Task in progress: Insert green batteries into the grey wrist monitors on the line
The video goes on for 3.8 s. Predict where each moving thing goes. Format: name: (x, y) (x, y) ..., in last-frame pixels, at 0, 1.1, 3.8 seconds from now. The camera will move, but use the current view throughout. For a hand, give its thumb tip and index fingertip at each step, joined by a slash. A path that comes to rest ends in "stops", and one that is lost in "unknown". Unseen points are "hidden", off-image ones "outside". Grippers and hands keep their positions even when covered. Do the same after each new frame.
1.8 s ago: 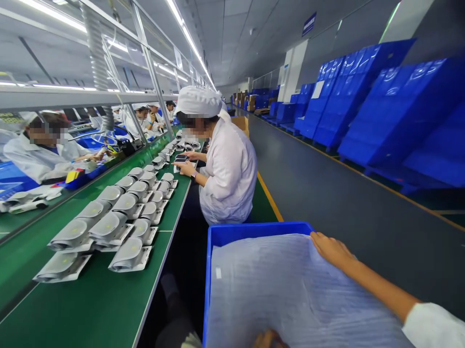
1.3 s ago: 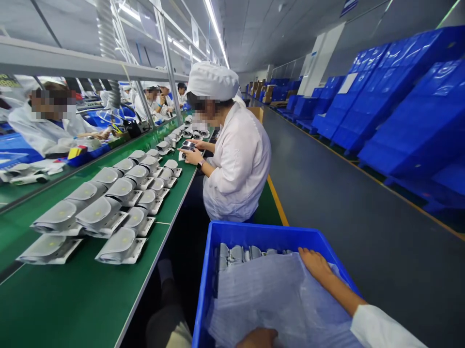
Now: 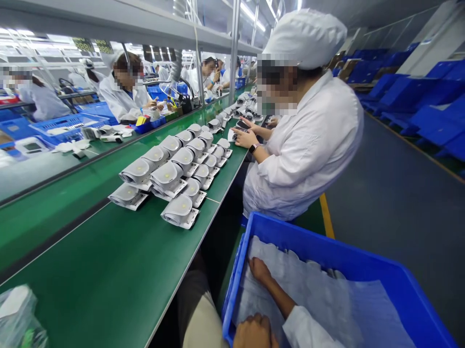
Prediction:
white foam sheet: (312, 300) hidden (313, 314)
left hand: (271, 340)/(269, 329) (281, 345)/(275, 338) (273, 331)/(270, 330)

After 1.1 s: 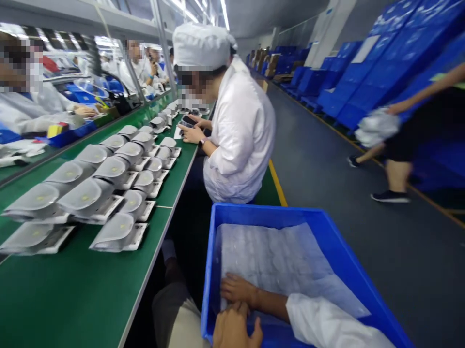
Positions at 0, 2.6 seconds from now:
left hand: (254, 322)/(250, 317) (246, 314)/(245, 313)

